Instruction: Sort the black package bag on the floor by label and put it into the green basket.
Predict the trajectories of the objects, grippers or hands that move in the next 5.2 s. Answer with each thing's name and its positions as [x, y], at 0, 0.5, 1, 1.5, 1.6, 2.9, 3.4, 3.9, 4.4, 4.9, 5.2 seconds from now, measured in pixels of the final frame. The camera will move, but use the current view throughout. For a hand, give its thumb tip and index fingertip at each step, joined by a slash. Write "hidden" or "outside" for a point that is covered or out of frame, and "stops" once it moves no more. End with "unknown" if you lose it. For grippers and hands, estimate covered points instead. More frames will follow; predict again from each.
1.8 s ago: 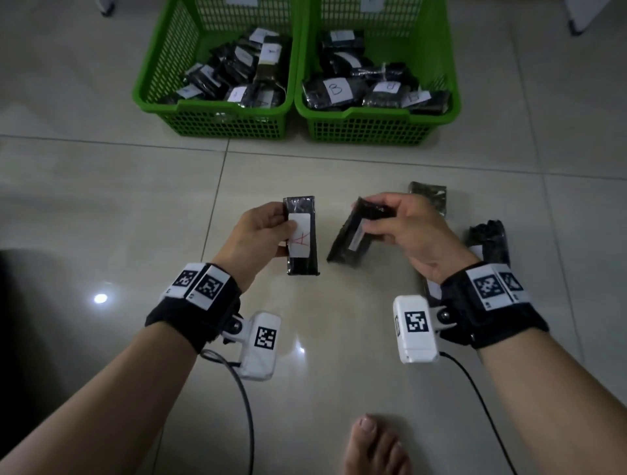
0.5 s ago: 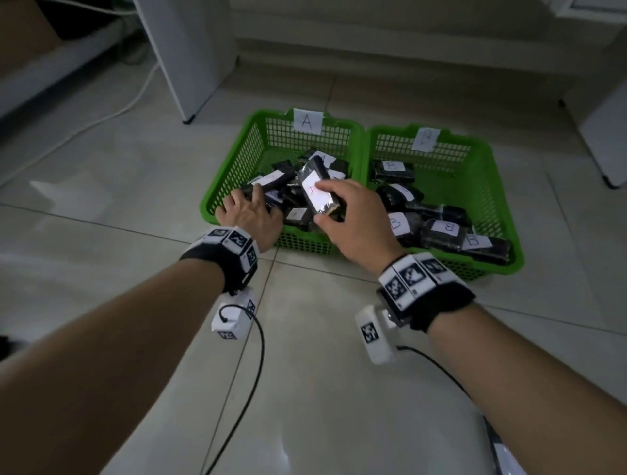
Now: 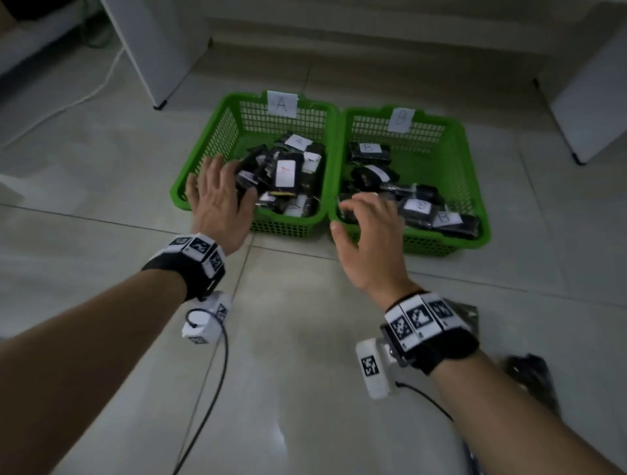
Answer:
small olive package with red B label: [464, 317] [464, 317] [443, 313] [372, 264] [352, 246] [383, 172] stops
rounded black package with blue B label: [532, 380] [529, 398] [525, 359] [469, 297] [448, 277] [448, 181] stops
long flat black package with white label: hidden [497, 432] [497, 432] [497, 432] [497, 432] [497, 432] [507, 449] [517, 397] [540, 181] [430, 119] [387, 129]
left hand: [254, 190]/[237, 165] [461, 341]/[470, 313] [439, 319]/[432, 309] [352, 269]/[368, 243] [336, 261]/[351, 227] [394, 196]/[384, 176] [478, 337]/[487, 322] [466, 387]/[492, 345] [517, 250]/[497, 177] [366, 154]/[354, 145] [340, 190]/[336, 163]
right hand: [336, 223]/[342, 207] [517, 376]/[539, 359] [536, 352]/[522, 349] [463, 321]/[466, 282] [435, 308]/[455, 257] [468, 226]/[487, 207] [471, 432]/[508, 418] [481, 415]/[511, 337] [508, 200]/[525, 183] [434, 129]/[440, 128] [402, 153]/[411, 142]

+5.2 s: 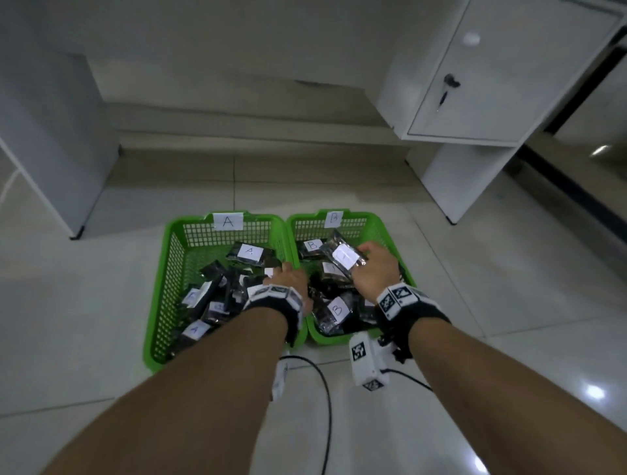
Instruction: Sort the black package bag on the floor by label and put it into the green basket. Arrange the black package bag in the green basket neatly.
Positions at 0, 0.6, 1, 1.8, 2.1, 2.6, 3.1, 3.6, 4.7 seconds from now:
small olive package with red B label: [333, 270] [333, 270] [333, 270] [333, 270] [333, 270] [333, 270] [333, 270] [333, 270] [346, 267]
long flat black package with white label: [343, 256] [312, 245] [333, 242] [375, 227] [367, 226] [357, 231] [359, 234] [386, 241] [385, 233]
black package with B label: [312, 248] [312, 248] [312, 248] [325, 249] [322, 248] [317, 247] stops
left hand: [310, 304]/[297, 276] [314, 300]/[298, 263] [321, 292]/[298, 269] [334, 236]/[325, 241] [325, 254]/[324, 260] [321, 254]/[323, 258] [331, 258]/[326, 265] [343, 257]/[331, 253] [341, 264]/[328, 267]
right hand: [355, 267]/[358, 254] [337, 268]/[338, 255] [352, 264]/[349, 246] [380, 234]/[377, 227] [373, 247]/[360, 242] [359, 260]/[350, 252] [355, 262]/[348, 256] [354, 263]/[351, 253] [355, 267]/[358, 268]

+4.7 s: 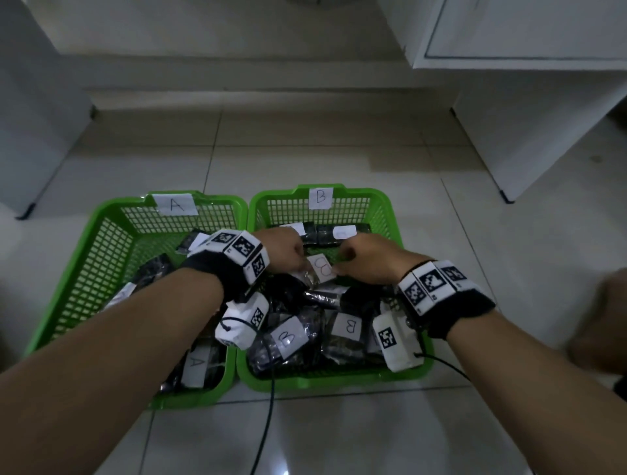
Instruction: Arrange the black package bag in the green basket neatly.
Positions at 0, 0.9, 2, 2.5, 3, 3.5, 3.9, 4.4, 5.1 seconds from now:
small olive package with red B label: [318, 269] [351, 271] hidden hidden hidden [353, 238] [329, 245] [310, 225] [293, 223]
rounded black package with blue B label: [363, 296] [363, 296] [363, 296] [363, 296] [363, 296] [363, 296] [364, 272] [373, 231] [379, 229]
slim black package with small blue B label: hidden [288, 238] [350, 220] [322, 235] [282, 262] [298, 267] stops
left hand: [313, 265]/[299, 266] [298, 252]/[285, 212] [315, 273]/[316, 278] [259, 245]/[263, 221] [263, 245]/[263, 217] [349, 224]/[344, 230] [327, 238]/[326, 228] [302, 223]/[308, 212] [285, 219]/[302, 210]
right hand: [334, 270]/[342, 269] [351, 247]/[340, 246] [351, 246]/[364, 229] [333, 258]/[344, 233] [296, 285]/[310, 250] [355, 229]/[354, 222] [364, 285]/[369, 261] [385, 213]/[371, 223] [379, 207]/[357, 225]

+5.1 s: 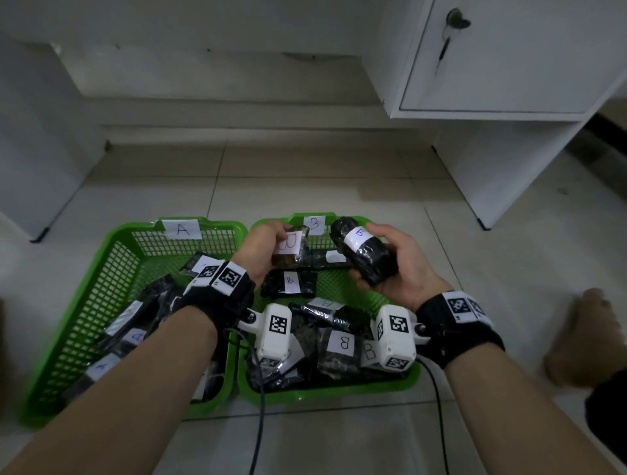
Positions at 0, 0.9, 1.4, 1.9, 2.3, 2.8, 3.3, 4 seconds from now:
small olive package with red B label: [289, 246] [297, 228] [300, 272] [291, 270] [293, 274] [292, 272] [292, 273] [303, 261]
rounded black package with blue B label: [362, 250] [336, 264] [291, 307] stops
glossy black package with B label: [332, 313] [332, 313] [343, 314] [354, 255] [339, 283] [328, 277] [326, 279] [344, 281]
left hand: [282, 242]/[297, 234] [292, 228]/[297, 226] [295, 272]/[297, 271] [281, 273]/[284, 263] [287, 270]/[274, 251] [281, 271]/[269, 254] [284, 273]/[274, 258] [298, 248]/[297, 245]
right hand: [363, 231]/[345, 247] [331, 262]/[337, 257] [331, 306]/[340, 304] [359, 261]/[362, 239] [328, 270]/[327, 259] [338, 286]/[332, 262] [341, 295]/[340, 272] [339, 329]/[343, 322]

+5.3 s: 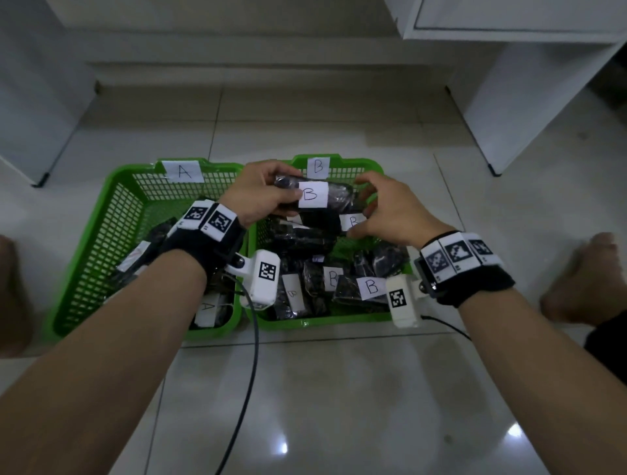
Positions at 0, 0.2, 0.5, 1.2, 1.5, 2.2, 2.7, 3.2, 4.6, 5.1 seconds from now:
rounded black package with blue B label: [300, 237] [300, 237] [300, 237] [300, 237] [300, 237] [300, 237] [300, 237] [300, 237] [317, 229] [287, 200]
large shiny black package with B label: [315, 195] [306, 199] [300, 206] [282, 184] [277, 176] [275, 180] [276, 181] [297, 176] hidden [339, 215]
thick black package with B label: [327, 277] [327, 277] [326, 284] [329, 245] [350, 206] [337, 195] [336, 196] hidden [342, 196] [342, 196]
left hand: [299, 199]/[300, 183] [292, 202]/[292, 188] [286, 207]/[285, 195] [270, 187]/[266, 177] [266, 182]/[261, 169] [264, 183]/[261, 171] [267, 185]/[257, 172] [280, 174]/[276, 171] [307, 251]/[312, 215] [293, 219]/[275, 202]
right hand: [350, 236]/[353, 194] [348, 260]/[343, 244] [330, 289]/[327, 264] [336, 232]/[331, 228] [360, 191]/[343, 181] [342, 185]/[338, 186] [355, 199]/[350, 192] [314, 202]/[309, 174] [326, 253]/[320, 217] [308, 271]/[316, 252]

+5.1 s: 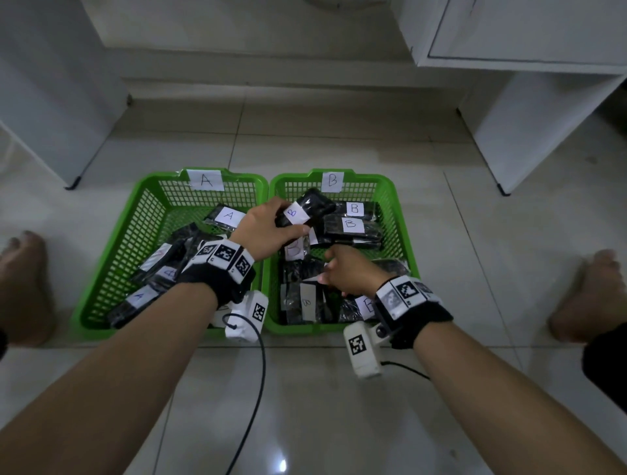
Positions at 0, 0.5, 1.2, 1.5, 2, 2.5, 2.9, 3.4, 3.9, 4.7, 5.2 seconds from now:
rounded black package with blue B label: [304, 210] [298, 201] [296, 199] [304, 203] [299, 202] [296, 193] [272, 171] [332, 273] [331, 277] [324, 278] hidden
crinkled black package with B label: [305, 303] [298, 299] [306, 289] [359, 273] [321, 276] stops
flat black package with faint label: hidden [298, 268] [298, 253] [345, 226] [355, 222] [357, 215] [374, 202] [376, 205] [348, 249] [346, 255] [323, 253]
left hand: [308, 228]/[291, 212] [303, 215]/[283, 222] [300, 211]/[283, 221] [310, 217]/[296, 214] [306, 222]/[288, 199] [299, 215]/[281, 186] [279, 185]/[264, 180] [323, 287]/[322, 263] [323, 290]/[320, 268] [308, 236]/[309, 231] [296, 244]/[303, 236]
right hand: [319, 278]/[327, 261] [312, 283]/[316, 267] [312, 279]/[308, 277] [353, 262]/[348, 248] [358, 247]/[365, 225] [368, 230]/[366, 200] [383, 215]/[384, 191] [386, 226]/[389, 200] [368, 248]/[359, 236] [356, 258]/[347, 246] [330, 272]/[324, 250]

